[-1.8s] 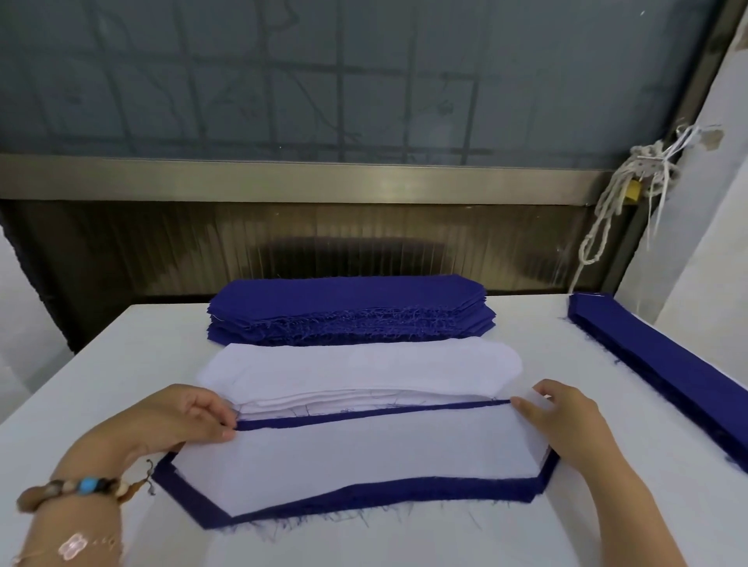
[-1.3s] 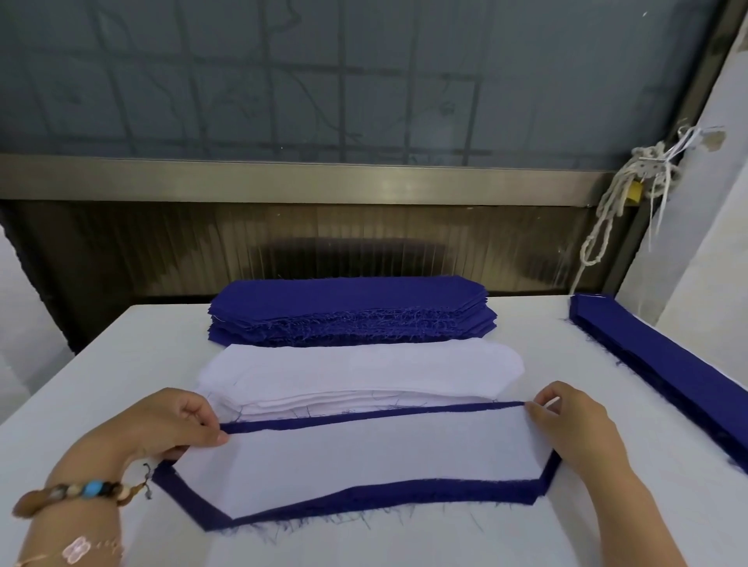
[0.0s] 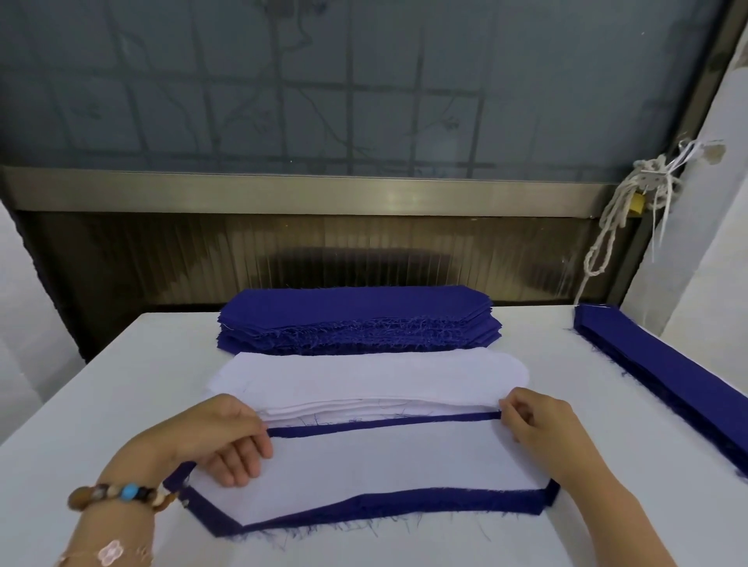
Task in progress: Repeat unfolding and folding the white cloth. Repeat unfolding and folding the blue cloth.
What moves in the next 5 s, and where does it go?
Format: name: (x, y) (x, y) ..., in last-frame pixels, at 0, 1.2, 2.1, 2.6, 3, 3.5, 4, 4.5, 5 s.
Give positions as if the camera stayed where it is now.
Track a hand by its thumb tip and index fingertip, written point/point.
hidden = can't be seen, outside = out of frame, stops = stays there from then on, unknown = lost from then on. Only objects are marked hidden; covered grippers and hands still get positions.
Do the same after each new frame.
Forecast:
white cloth piece: (374, 461) hidden hidden hidden hidden hidden hidden hidden (391, 415)
left hand: (264, 424)/(266, 458) (316, 296)/(301, 279) (251, 302)/(231, 298) (236, 291)/(231, 298) (229, 293)/(221, 283) (220, 292)/(217, 300) (256, 295)/(247, 290) (246, 294)/(244, 295) (246, 291)/(244, 300)
right hand: (505, 404)/(516, 427) (345, 304)/(357, 283) (344, 297)/(355, 282) (345, 297)/(355, 282) (346, 297)/(355, 282) (347, 297)/(356, 282) (345, 297)/(356, 282) (379, 298)/(383, 290) (467, 295)/(480, 297)

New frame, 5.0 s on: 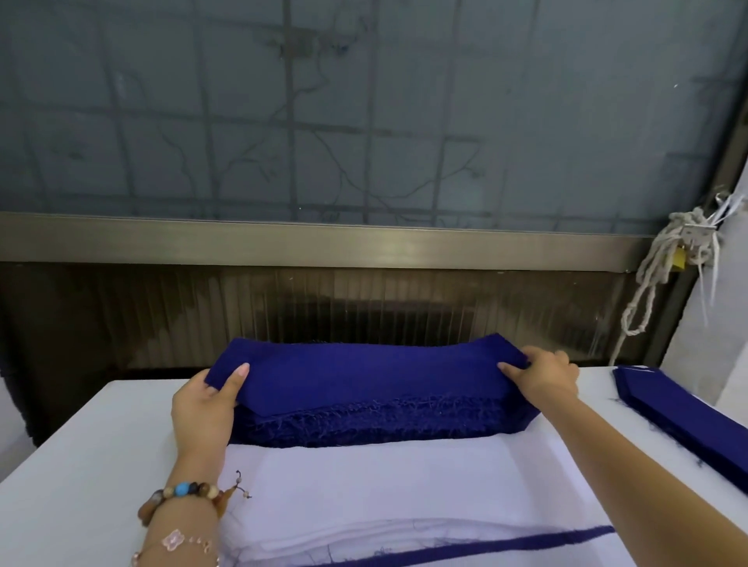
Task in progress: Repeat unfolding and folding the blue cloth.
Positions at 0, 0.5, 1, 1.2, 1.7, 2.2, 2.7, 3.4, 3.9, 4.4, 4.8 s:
blue cloth piece: (368, 373) (376, 372) (399, 384) (408, 453) outside outside outside outside outside outside outside
left hand: (240, 360)/(237, 371) (234, 364)/(227, 361) (217, 377)/(212, 372) (198, 440)/(199, 439) outside outside outside outside outside outside outside
right hand: (500, 362)/(514, 364) (511, 352)/(513, 354) (573, 385)/(564, 388) (605, 439)/(600, 448) outside (618, 526)/(632, 561) (644, 566)/outside (630, 534)/(648, 566) (630, 532)/(649, 561) (634, 533)/(650, 552) (608, 555)/outside

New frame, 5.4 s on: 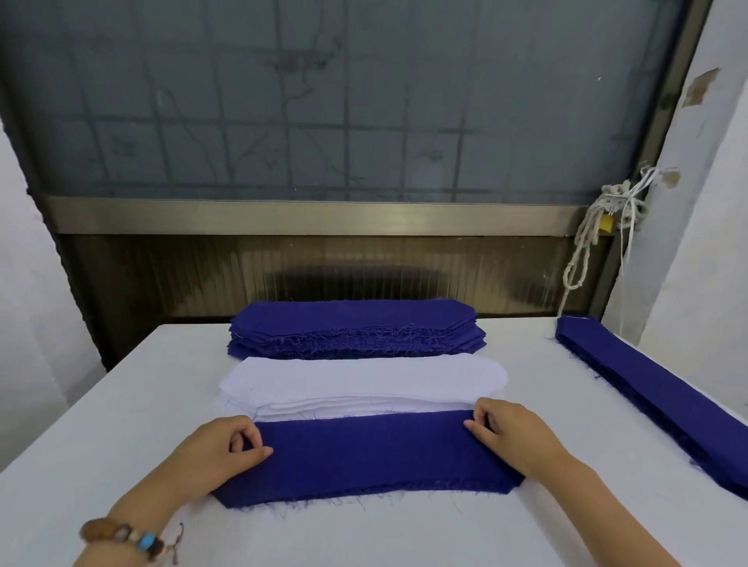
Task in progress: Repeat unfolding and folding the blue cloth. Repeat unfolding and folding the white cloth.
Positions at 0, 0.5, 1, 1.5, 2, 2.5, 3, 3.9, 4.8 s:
left hand: (270, 452)/(256, 457) (297, 373)/(296, 374) (294, 377)/(288, 357) (294, 375)/(293, 364) (295, 376)/(290, 383) (288, 370)/(292, 360) (285, 363)/(286, 367) (267, 390)/(287, 377) (283, 375)/(291, 374)
right hand: (467, 421)/(485, 432) (398, 365)/(397, 362) (375, 371)/(379, 365) (370, 377)/(378, 366) (371, 376)/(377, 365) (372, 377)/(378, 366) (372, 376)/(378, 366) (378, 371)/(377, 349) (380, 372)/(376, 348)

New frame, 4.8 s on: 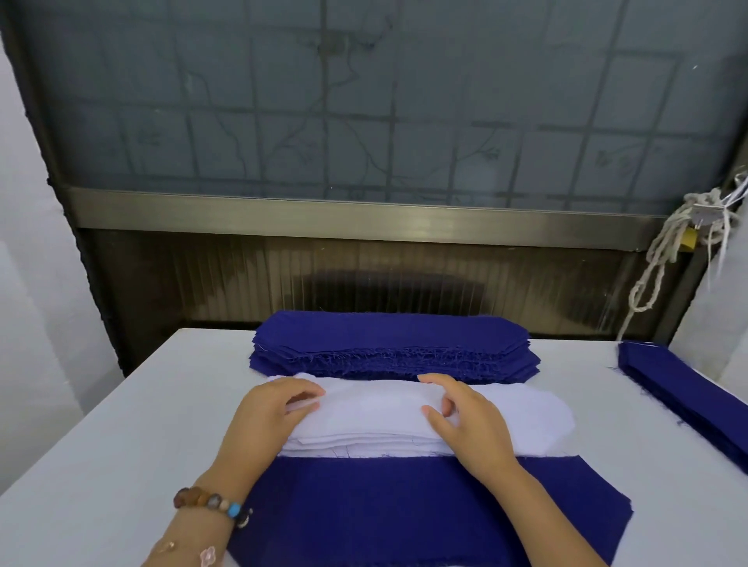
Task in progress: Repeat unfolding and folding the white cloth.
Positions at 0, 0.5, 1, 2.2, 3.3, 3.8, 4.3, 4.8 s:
white cloth piece: (394, 407) (392, 411) (406, 415) (415, 445) (408, 502) stops
left hand: (313, 401)/(322, 400) (313, 404)/(315, 401) (311, 400)/(316, 396) (274, 438)/(267, 433) (275, 477)/(256, 470) (216, 410)/(207, 420) (299, 395)/(280, 374) (280, 390)/(281, 378)
right hand: (424, 403)/(420, 375) (441, 407)/(442, 392) (541, 412)/(555, 418) (566, 436)/(564, 443) (554, 476)/(568, 472) (568, 401)/(581, 422) (511, 421)/(493, 403) (509, 422)/(502, 415)

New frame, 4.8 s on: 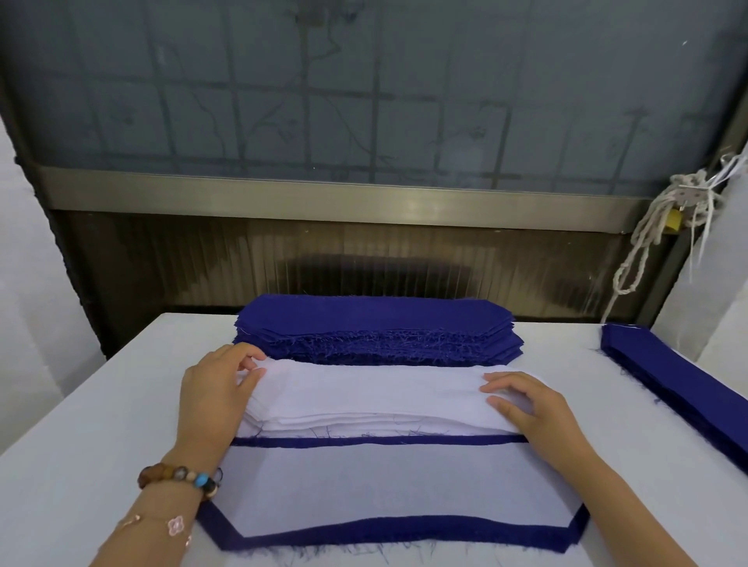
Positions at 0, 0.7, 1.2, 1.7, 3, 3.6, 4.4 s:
white cloth piece: (387, 390) (384, 388) (382, 392) (382, 391) (386, 385) (390, 388) (392, 432)
left hand: (261, 372)/(262, 360) (238, 384)/(229, 355) (261, 365)/(252, 348) (271, 379)/(268, 373) (260, 346)/(271, 329) (252, 346)/(253, 344) (236, 410)/(236, 405)
right hand: (489, 401)/(482, 395) (493, 401)/(485, 393) (492, 401)/(484, 393) (491, 402)/(490, 402) (481, 401)/(481, 364) (505, 393)/(510, 390) (533, 413)/(527, 408)

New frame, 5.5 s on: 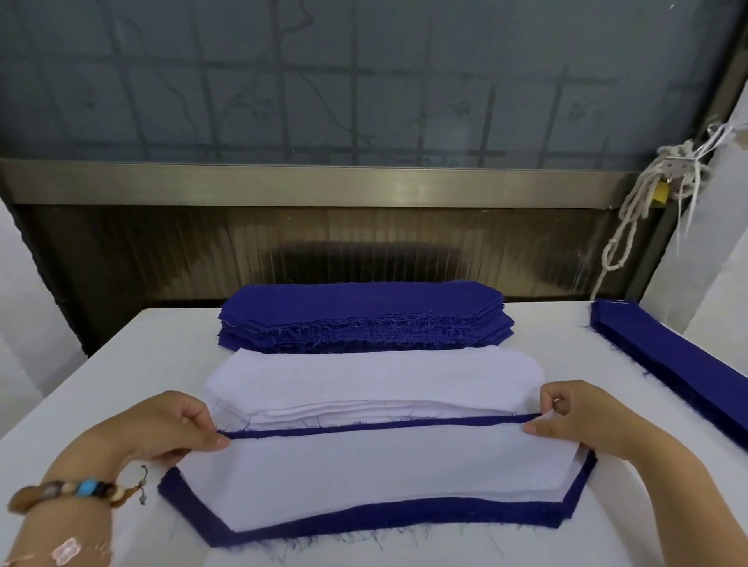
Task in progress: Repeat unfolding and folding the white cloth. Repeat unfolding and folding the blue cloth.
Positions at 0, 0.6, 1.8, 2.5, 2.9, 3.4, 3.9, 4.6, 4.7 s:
left hand: (226, 446)/(204, 447) (226, 440)/(206, 446) (290, 424)/(287, 463) (318, 311)/(324, 300) (321, 295)/(313, 305) (315, 288)/(307, 276) (319, 293)/(315, 294) (314, 297)/(319, 287) (313, 300)/(313, 297)
right hand: (519, 427)/(552, 424) (525, 426)/(548, 419) (483, 400)/(501, 439) (399, 320)/(386, 303) (369, 296)/(378, 304) (365, 296)/(372, 276) (366, 300)/(373, 284) (367, 299)/(371, 278) (369, 300)/(369, 270)

